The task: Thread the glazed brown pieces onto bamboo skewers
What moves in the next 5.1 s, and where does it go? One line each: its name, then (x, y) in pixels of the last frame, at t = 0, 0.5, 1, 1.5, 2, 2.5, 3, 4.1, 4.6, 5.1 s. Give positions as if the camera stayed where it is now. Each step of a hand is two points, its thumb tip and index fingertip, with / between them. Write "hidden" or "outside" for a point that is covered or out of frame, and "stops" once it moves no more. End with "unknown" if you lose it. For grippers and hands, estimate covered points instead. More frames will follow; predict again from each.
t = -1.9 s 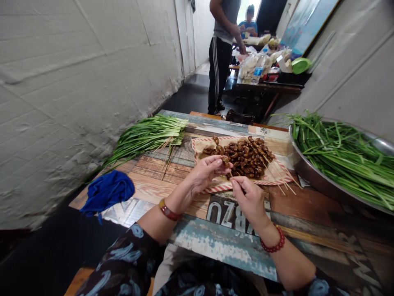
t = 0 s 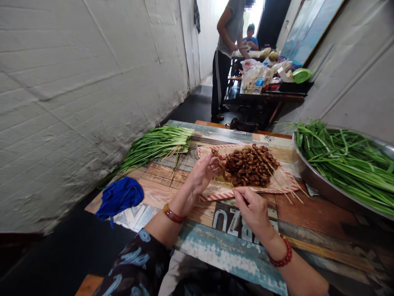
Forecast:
bamboo skewer loaded with glazed brown pieces: (224, 169) (221, 172) (222, 171) (228, 168) (229, 170) (232, 168) (232, 168) (228, 169) (226, 169) (225, 166)
left hand: (214, 154)/(219, 152) (211, 154)/(214, 153) (213, 156)/(216, 155) (221, 159)/(227, 160) (226, 164)/(225, 165) (234, 174)/(233, 175) (235, 173)/(233, 171) (224, 161)/(228, 160) (220, 156)/(226, 154) (216, 150)/(218, 151)

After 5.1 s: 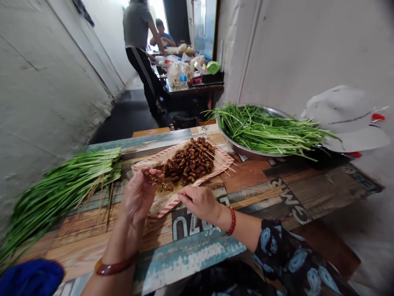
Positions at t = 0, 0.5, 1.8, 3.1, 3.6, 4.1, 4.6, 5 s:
bamboo skewer loaded with glazed brown pieces: (160, 182) (176, 163) (194, 168) stops
left hand: (142, 170)/(146, 170) (134, 171)/(145, 167) (131, 169)/(145, 168) (192, 203)/(193, 182) (194, 204)/(195, 182) (194, 204)/(195, 181) (196, 205)/(197, 182) (197, 208)/(201, 185)
right hand: (179, 197)/(180, 198) (197, 175)/(195, 178) (250, 178)/(247, 177) (216, 211)/(218, 215) (219, 210)/(220, 214) (217, 207)/(219, 209) (211, 207)/(204, 200) (207, 208)/(199, 201)

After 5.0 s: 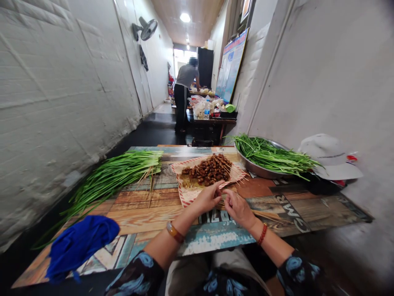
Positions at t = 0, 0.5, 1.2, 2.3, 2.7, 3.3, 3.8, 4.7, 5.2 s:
thin bamboo skewer: (236, 203) (233, 200) (231, 195) (212, 187) (217, 171) (219, 172) (219, 173) (215, 176) (214, 178)
glazed brown piece: hidden hidden hidden hidden hidden hidden (195, 172) (211, 178) (201, 172)
left hand: (221, 199)/(225, 183) (219, 199)/(227, 183) (216, 190)/(217, 178) (206, 180)/(204, 169) (190, 168)/(183, 160) (190, 171)/(193, 157) (199, 170)/(192, 158) (213, 181)/(211, 176) (202, 172)/(201, 170)
right hand: (228, 200)/(223, 193) (227, 199)/(220, 189) (237, 206)/(237, 201) (220, 192)/(215, 189) (218, 176)/(213, 173) (222, 177)/(215, 174) (221, 177)/(215, 174) (213, 182)/(211, 183) (220, 183)/(212, 174)

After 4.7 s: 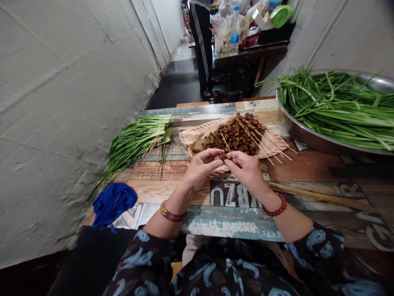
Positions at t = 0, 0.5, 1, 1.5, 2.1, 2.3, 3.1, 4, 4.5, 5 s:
thin bamboo skewer: (230, 152) (226, 158) (222, 161) (221, 160) stops
glazed brown piece: (222, 156) (207, 148) (206, 147) (206, 147) (207, 147) (208, 148) (212, 152) (212, 155) (214, 156) (209, 153)
left hand: (224, 163)/(223, 154) (207, 149)/(208, 143) (206, 149)/(207, 143) (206, 149)/(206, 144) (207, 150)/(207, 144) (208, 150)/(208, 144) (212, 154)/(213, 146) (211, 154)/(213, 149) (213, 155)/(215, 150) (206, 149)/(209, 148)
right hand: (225, 161)/(224, 161) (234, 167)/(223, 152) (230, 171)/(217, 160) (230, 171)/(217, 160) (230, 170)/(217, 159) (230, 170)/(217, 160) (229, 169)/(218, 161) (227, 169)/(220, 166) (227, 168)/(221, 166) (227, 170)/(222, 171)

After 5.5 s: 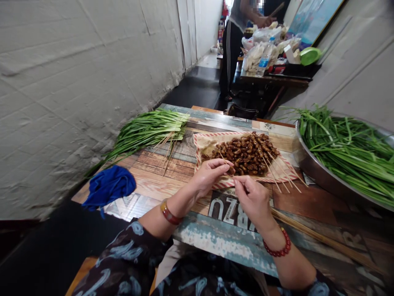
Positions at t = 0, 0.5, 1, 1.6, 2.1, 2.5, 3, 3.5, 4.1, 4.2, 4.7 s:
thin bamboo skewer: (230, 170) (237, 163) (233, 169) (231, 168) stops
glazed brown piece: (231, 170) (239, 168) (235, 172) (234, 172) stops
glazed brown piece: hidden (206, 160) (207, 158) (214, 151) (216, 151) (212, 152) (214, 152) (214, 152) (217, 153) stops
left hand: (233, 169)/(234, 168) (207, 146)/(208, 143) (205, 157)/(209, 155) (216, 153)/(214, 148) (217, 155)/(217, 148) (213, 151)/(212, 145) (214, 152)/(213, 145) (215, 153)/(215, 146) (217, 155)/(217, 148) (217, 155)/(217, 148) (219, 156)/(220, 150)

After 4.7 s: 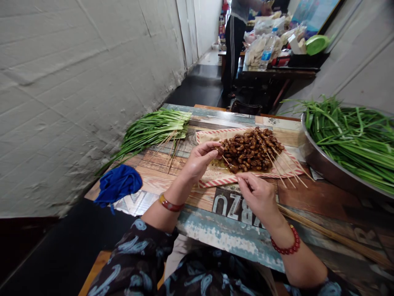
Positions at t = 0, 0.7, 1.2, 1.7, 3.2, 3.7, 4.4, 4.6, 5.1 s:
glazed brown piece: (234, 169) (235, 168) (232, 169) (232, 168) (231, 166) (220, 161) (225, 165) (228, 163) (232, 165)
glazed brown piece: (220, 150) (222, 151) (221, 153) (222, 154) (222, 154) (216, 153) (222, 156) (224, 153) (229, 159)
left hand: (220, 152)/(221, 146) (221, 153)/(222, 142) (221, 152)/(223, 148) (223, 154)/(224, 150) (215, 146)/(227, 148) (213, 144)/(217, 142) (222, 151)/(224, 151) (223, 150)/(227, 149) (233, 163)/(234, 162)

